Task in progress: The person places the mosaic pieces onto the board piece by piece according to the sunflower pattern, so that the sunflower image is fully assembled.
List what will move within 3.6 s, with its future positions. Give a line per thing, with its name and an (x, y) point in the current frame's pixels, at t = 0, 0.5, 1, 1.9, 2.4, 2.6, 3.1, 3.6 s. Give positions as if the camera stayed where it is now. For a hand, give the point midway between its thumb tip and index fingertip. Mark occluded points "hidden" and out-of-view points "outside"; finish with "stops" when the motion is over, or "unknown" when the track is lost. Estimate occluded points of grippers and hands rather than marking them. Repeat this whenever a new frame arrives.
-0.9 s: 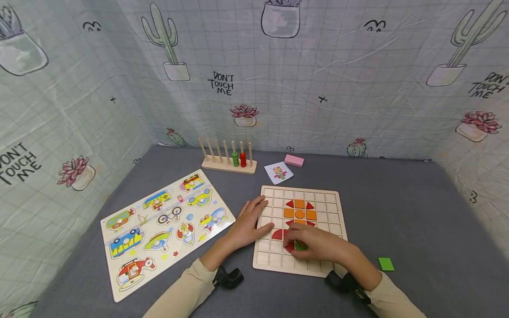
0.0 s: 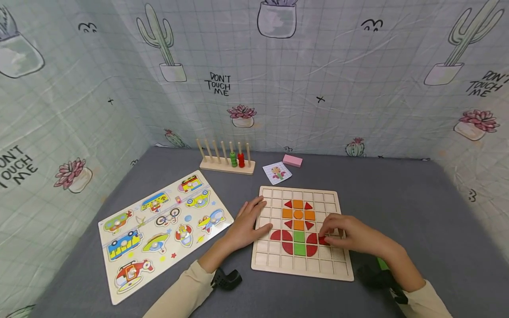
green square mosaic tile: (383, 263) (383, 263) (383, 263) (372, 250) (353, 246) (341, 247) (320, 258) (305, 261)
right hand: (321, 242) (349, 244) (375, 256) (367, 255) (348, 251) (337, 253) (314, 267) (301, 269)

